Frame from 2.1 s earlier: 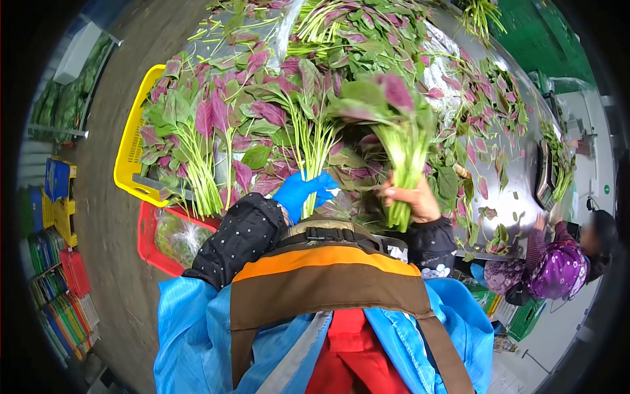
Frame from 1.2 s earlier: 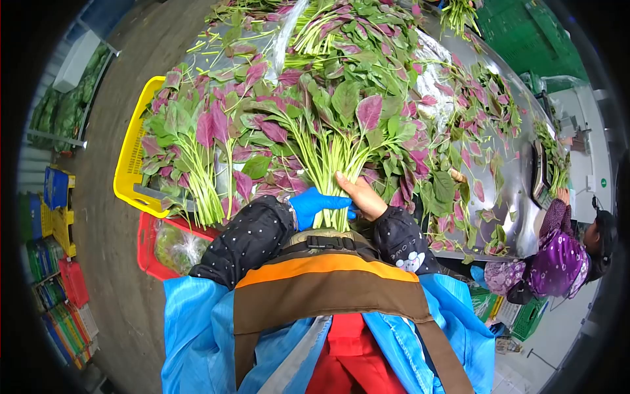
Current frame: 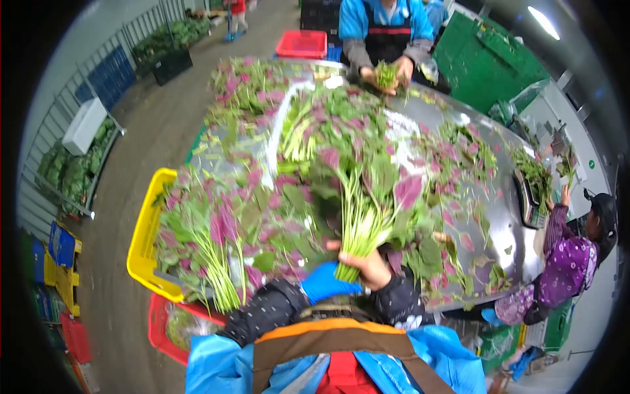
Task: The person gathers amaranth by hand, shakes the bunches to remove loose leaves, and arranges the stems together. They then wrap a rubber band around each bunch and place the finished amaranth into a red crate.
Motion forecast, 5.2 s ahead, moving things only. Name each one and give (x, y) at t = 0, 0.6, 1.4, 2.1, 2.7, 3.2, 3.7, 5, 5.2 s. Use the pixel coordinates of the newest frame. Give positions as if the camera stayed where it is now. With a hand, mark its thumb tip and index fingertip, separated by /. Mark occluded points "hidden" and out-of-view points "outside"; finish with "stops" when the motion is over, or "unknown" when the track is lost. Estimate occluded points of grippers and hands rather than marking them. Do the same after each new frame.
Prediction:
bunch of amaranth: (366, 207) (333, 223) (515, 210) (502, 221) (478, 223) (488, 249) (479, 251) (487, 248) (487, 248)
bunch of amaranth: (209, 251) (209, 251) (209, 251) (209, 251) (209, 251) (209, 251) (209, 251) (233, 229) (289, 237)
left hand: (357, 286)/(358, 271) (324, 287)/(330, 279) (408, 308)/(410, 300) (436, 301)/(433, 299) (433, 293)/(429, 292) (421, 296)/(420, 294) (377, 290)/(375, 288) (251, 276)/(253, 261) (293, 279)/(304, 271)
right hand: (343, 256)/(339, 241) (350, 298)/(351, 287) (516, 266)/(513, 265) (520, 256)/(516, 257) (493, 247)/(491, 247) (488, 273)/(487, 273) (492, 274)/(498, 271) (273, 250)/(276, 246) (304, 266)/(307, 267)

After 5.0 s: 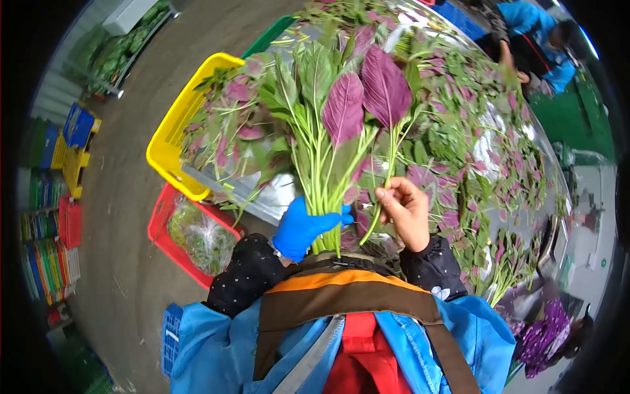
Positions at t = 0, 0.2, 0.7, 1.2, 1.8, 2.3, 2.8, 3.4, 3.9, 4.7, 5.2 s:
bunch of amaranth: (323, 148) (376, 178) (414, 176) (438, 262) (422, 260) (448, 242) (451, 221) (456, 238) (449, 246) (444, 270) (450, 275)
left hand: (338, 216)/(340, 197) (368, 229)/(377, 222) (383, 227)/(389, 214) (444, 225)/(457, 230) (424, 211)/(439, 212) (387, 170)/(396, 158) (440, 209)/(444, 189) (426, 194)/(416, 184) (406, 201)/(401, 193) (444, 221)/(445, 219) (473, 253)/(473, 246)
right hand: (374, 194)/(377, 191) (380, 217)/(382, 219) (458, 250)/(452, 242) (447, 267)/(423, 248) (416, 289)/(413, 253) (447, 257)/(452, 243) (463, 249)/(469, 239) (458, 265)/(463, 252) (444, 277)/(452, 262) (449, 314)/(434, 287) (456, 311)/(433, 285)

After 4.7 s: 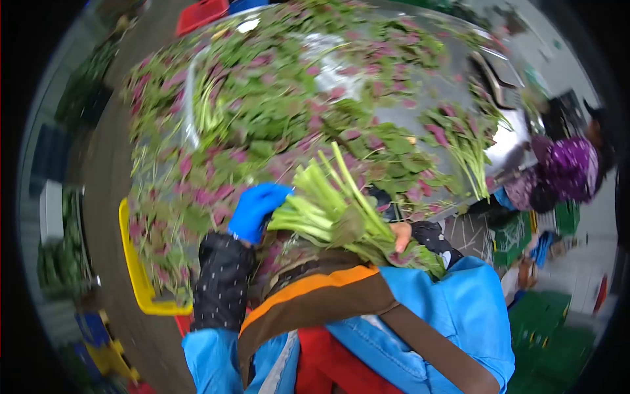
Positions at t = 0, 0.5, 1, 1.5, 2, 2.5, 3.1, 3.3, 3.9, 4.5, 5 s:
bunch of amaranth: (354, 222) (365, 221) (356, 216) (343, 219) (352, 214) (358, 219) (342, 224) (342, 223) (343, 238) (343, 256) (325, 253)
left hand: (280, 198)/(288, 192) (311, 206)/(307, 199) (269, 212)/(270, 200) (254, 195)/(256, 187) (270, 212)/(267, 213) (306, 222)/(311, 213) (265, 201)/(262, 190) (243, 185)/(237, 173) (284, 174)/(286, 170) (308, 228)/(314, 219) (271, 215)/(259, 204)
right hand: (401, 255)/(359, 244) (402, 248)/(357, 244) (402, 243)/(356, 245) (402, 223)/(343, 229) (396, 225)/(343, 233) (389, 237)/(342, 239) (378, 252)/(340, 249) (377, 252)/(340, 248) unknown

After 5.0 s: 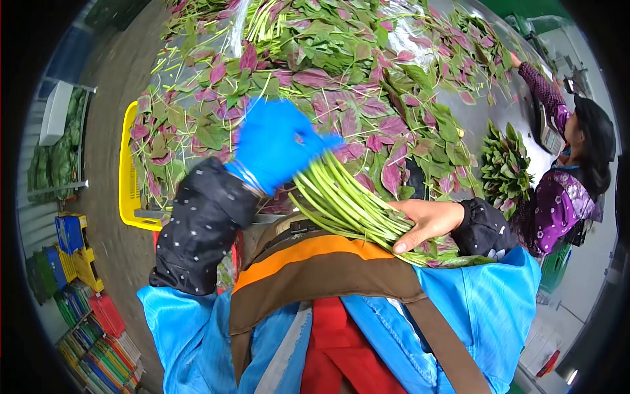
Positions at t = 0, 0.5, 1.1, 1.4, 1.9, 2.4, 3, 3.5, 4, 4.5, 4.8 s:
bunch of amaranth: (369, 215) (370, 220) (372, 204) (373, 204) (403, 227) (342, 157) (321, 134) (321, 133) (178, 60) (337, 131) (338, 125)
left hand: (316, 151)/(306, 134) (297, 172)/(299, 161) (298, 203)/(309, 185) (230, 164)/(220, 154) (319, 258)/(337, 224) (304, 238)/(310, 211) (323, 192)/(325, 178) (314, 181)/(317, 173) (158, 153)/(174, 139) (340, 184)/(343, 171) (347, 201)/(352, 186)
right hand: (397, 254)/(364, 222) (397, 257)/(373, 231) (405, 249)/(380, 222) (402, 247)/(377, 224) (400, 237)/(373, 225) (453, 137)/(448, 132) (320, 174)/(310, 172) (331, 168)/(324, 164) (455, 137)/(452, 146) (335, 166)/(321, 167) (335, 171)/(332, 178)

